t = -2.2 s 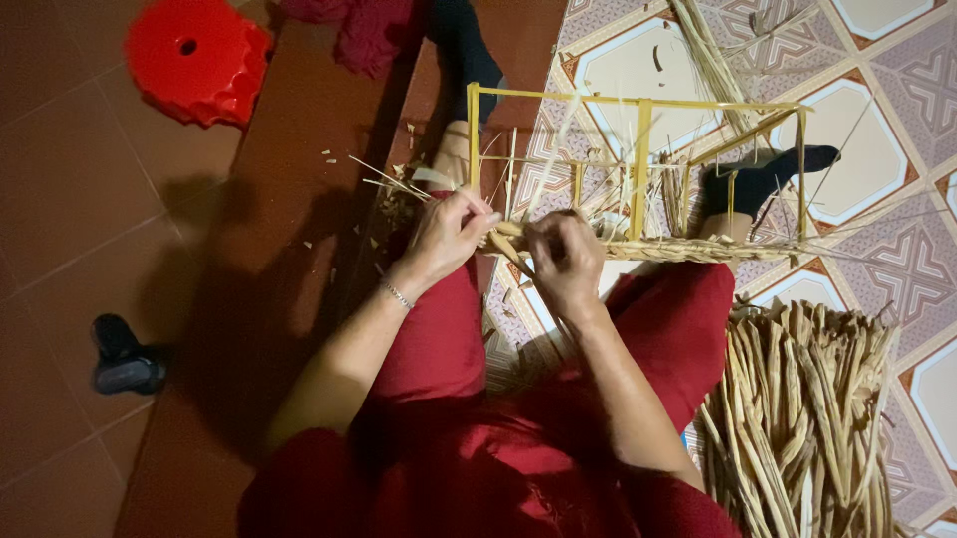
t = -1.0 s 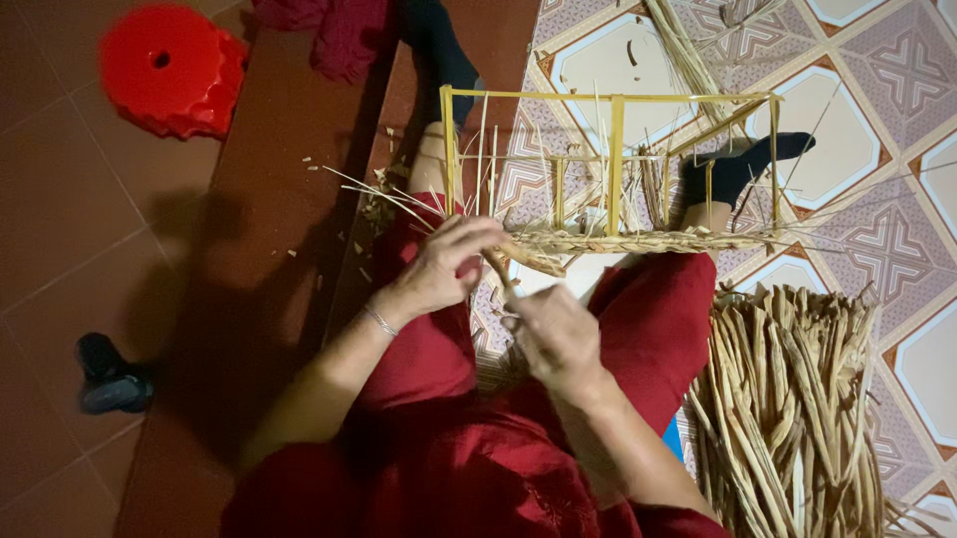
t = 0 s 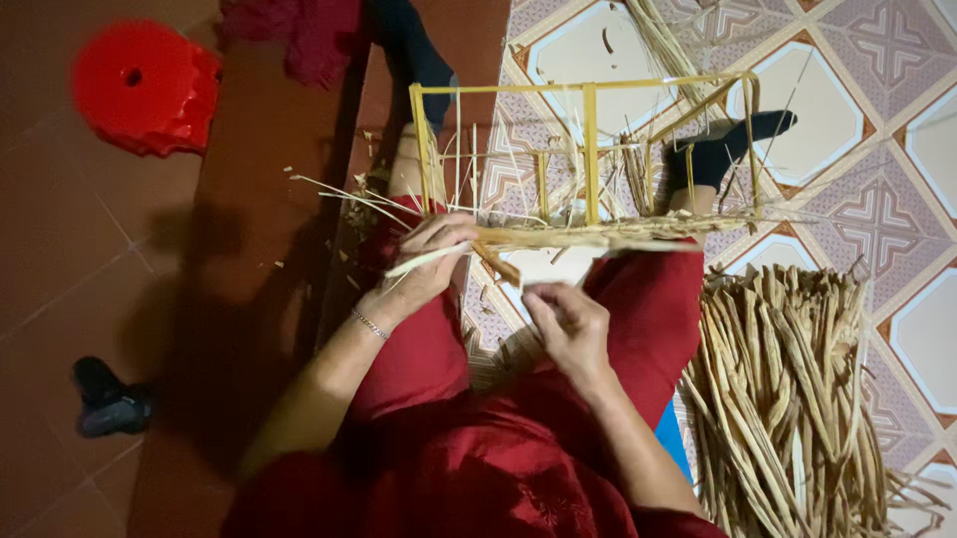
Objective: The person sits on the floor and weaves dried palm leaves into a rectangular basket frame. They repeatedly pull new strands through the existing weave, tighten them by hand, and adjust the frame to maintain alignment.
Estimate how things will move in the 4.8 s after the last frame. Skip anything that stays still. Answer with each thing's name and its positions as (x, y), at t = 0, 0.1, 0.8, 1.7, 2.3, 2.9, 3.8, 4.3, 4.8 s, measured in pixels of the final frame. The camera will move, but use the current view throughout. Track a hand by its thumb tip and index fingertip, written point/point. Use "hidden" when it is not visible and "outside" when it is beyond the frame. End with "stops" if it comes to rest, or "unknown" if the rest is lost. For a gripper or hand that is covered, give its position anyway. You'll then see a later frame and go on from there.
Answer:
left hand: (466, 244)/(471, 236) (469, 243)/(470, 238) (476, 199)/(472, 202) (477, 229)/(478, 225) (501, 223)/(492, 217) (494, 213)/(485, 212) (482, 214)/(486, 201) stops
right hand: (534, 290)/(531, 294) (535, 283)/(540, 276) (516, 254)/(536, 263) (536, 231)/(544, 216) (527, 217)/(537, 183) (523, 239)/(534, 245) (663, 310)/(660, 312) (665, 328)/(683, 337) (697, 324)/(694, 318)

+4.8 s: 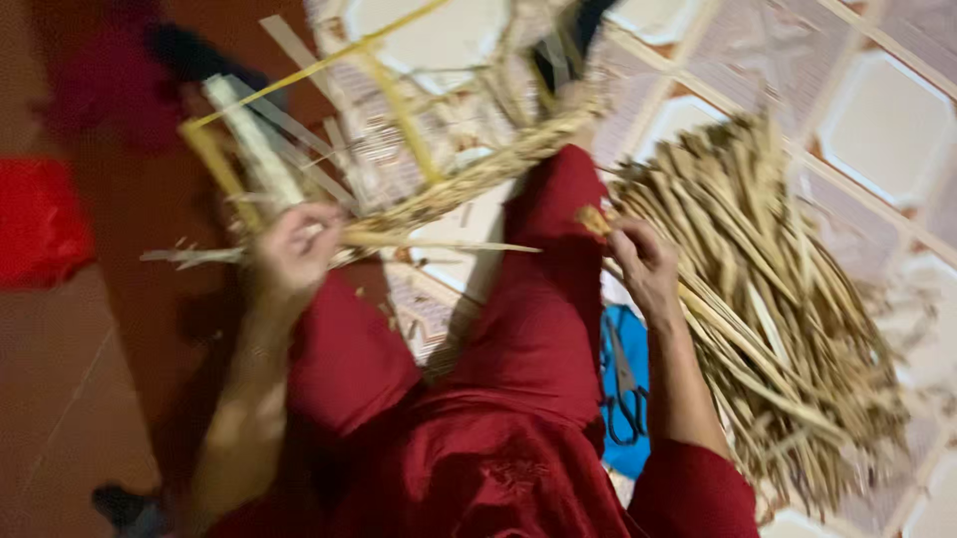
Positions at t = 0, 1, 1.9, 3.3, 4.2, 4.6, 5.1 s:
yellow basket frame with woven side: (404, 127) (393, 136) (392, 145) (406, 141) (394, 132) (392, 131) (387, 125)
dried palm leaf strand: (703, 321) (549, 272) (576, 291) (567, 291) (539, 292) (535, 289) (525, 285)
left hand: (333, 230)/(335, 221) (344, 239)/(344, 243) (340, 234)/(374, 212) (386, 221)/(381, 215) (347, 215)/(348, 218) (335, 214)/(336, 220) (330, 212)/(329, 216)
right hand: (614, 235)/(610, 230) (340, 226)/(358, 226) (417, 243)/(416, 230) (403, 216)/(404, 205) (555, 274)/(566, 254) (633, 251)/(639, 254) (639, 243)/(644, 247)

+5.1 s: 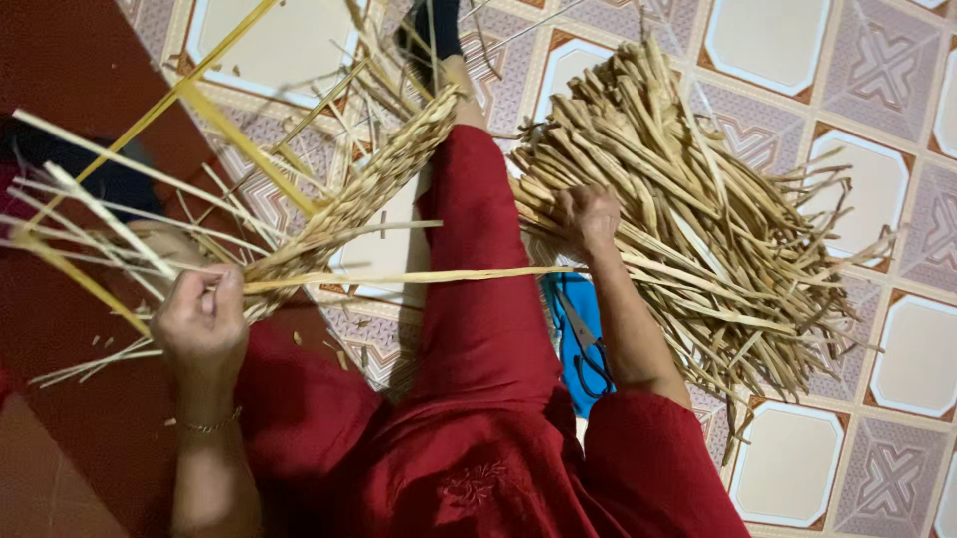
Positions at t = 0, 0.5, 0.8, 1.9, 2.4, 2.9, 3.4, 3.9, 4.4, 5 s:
yellow basket frame with woven side: (257, 157) (254, 163) (260, 157) (250, 168) (260, 164) (244, 159) (242, 164) (244, 159) (261, 159) (241, 176)
dried palm leaf strand: (464, 275) (458, 276) (460, 275) (440, 283) (384, 285) (478, 291) (467, 293) (466, 283) hidden hidden
dried palm leaf strand: hidden hidden hidden (608, 299) (525, 294) (507, 272) (498, 273) (504, 262) (498, 263) (378, 188)
left hand: (229, 270)/(231, 273) (227, 272)/(224, 278) (230, 270)/(229, 276) (236, 277)/(236, 266) (256, 281)/(248, 277) (265, 289)/(261, 286) (262, 295)/(255, 287) (245, 258)/(220, 255) (247, 264)/(256, 236) (288, 272)/(299, 262)
right hand: (569, 189)/(575, 192) (598, 171)/(605, 167) (567, 198)/(577, 197) (452, 225)/(447, 218) (354, 252)/(347, 245) (287, 266)/(286, 246) (258, 270)/(263, 259) (262, 266)/(255, 262) (330, 276)/(340, 264) (271, 276)/(250, 263)

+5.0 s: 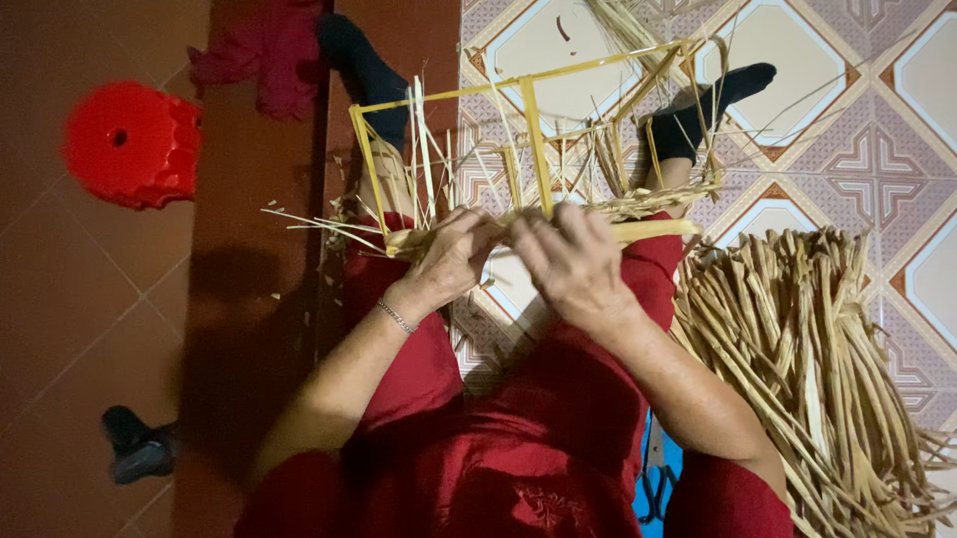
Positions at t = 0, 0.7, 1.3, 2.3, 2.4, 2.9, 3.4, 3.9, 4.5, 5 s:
dried palm leaf strand: (658, 229) (688, 244) (656, 227) (692, 261) (662, 262) hidden hidden hidden hidden hidden
left hand: (489, 240)/(504, 238) (506, 254)/(497, 233) (493, 225)/(494, 230) (505, 235)/(524, 212) (513, 249)/(530, 223) (514, 225)/(508, 225) (517, 195)/(508, 193) (517, 193)/(529, 179) (527, 194)/(533, 186) (531, 213)/(520, 232)
right hand: (522, 239)/(518, 221) (568, 240)/(573, 227) (518, 215)/(550, 220) (578, 235)/(574, 213) (558, 238)/(550, 216) (552, 227)/(569, 208) (560, 226)/(581, 224) (574, 258)/(586, 232) (577, 238)/(579, 237) (540, 188)/(539, 159)

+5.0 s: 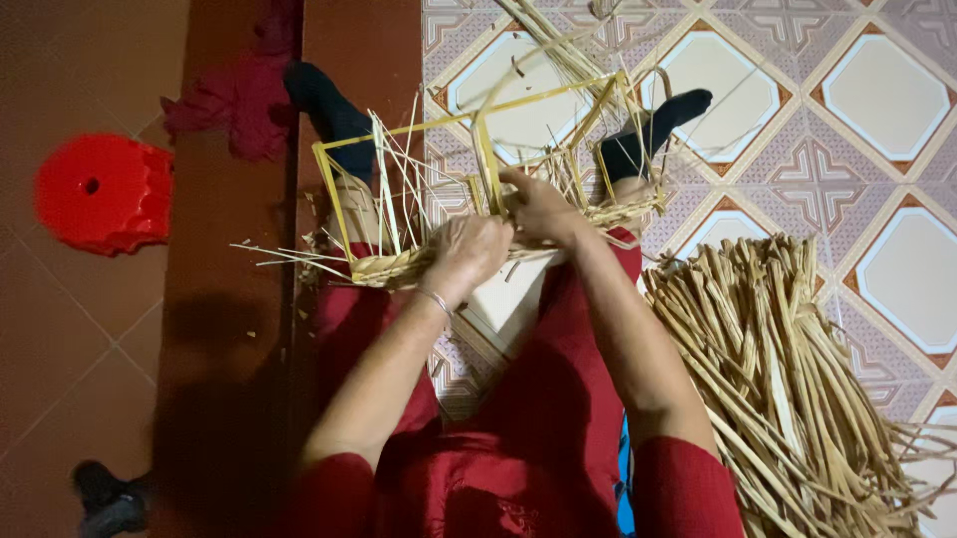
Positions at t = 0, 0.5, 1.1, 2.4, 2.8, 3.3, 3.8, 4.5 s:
yellow basket frame with woven side: (490, 182) (487, 174) (491, 173) (451, 174) (457, 172) (480, 173) stops
left hand: (499, 230)/(491, 250) (494, 244)/(488, 203) (492, 231)/(502, 218) (292, 229)/(308, 228) (286, 211)/(306, 209) (469, 228)/(470, 222) (496, 228)/(504, 226) (498, 246)/(503, 224)
right hand: (506, 206)/(502, 180) (528, 175)/(528, 165) (564, 242)/(557, 227) (680, 290)/(659, 295) (767, 304)/(755, 303) (522, 286)/(540, 258) (523, 266)/(533, 259) (536, 250)/(544, 249)

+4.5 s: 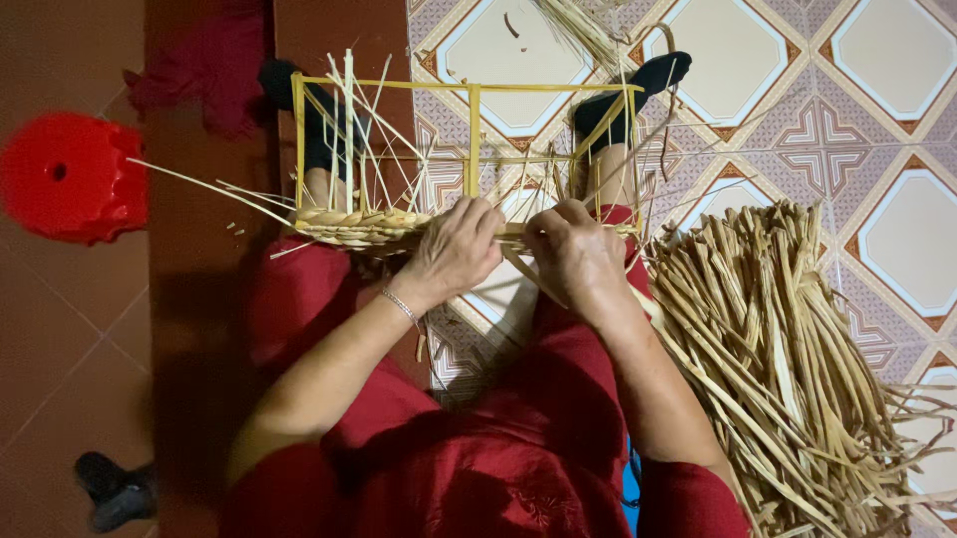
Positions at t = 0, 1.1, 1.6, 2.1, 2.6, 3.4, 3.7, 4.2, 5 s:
dried palm leaf strand: hidden hidden hidden hidden (811, 407) (702, 343) (701, 301) (613, 245) (656, 253)
left hand: (493, 236)/(497, 214) (488, 225)/(486, 225) (488, 214)/(492, 208) (476, 214)/(482, 201) (484, 216)/(488, 209) (478, 221)/(473, 221) (480, 221)/(473, 219) (479, 222)/(471, 218) (479, 239)/(477, 234)
right hand: (530, 238)/(539, 238) (511, 223)/(533, 227) (562, 295)/(558, 271) (710, 324)/(700, 329) (760, 283)/(757, 283) (556, 263)/(568, 235) (546, 271)/(541, 253) (786, 299)/(771, 278) (494, 221)/(510, 218)

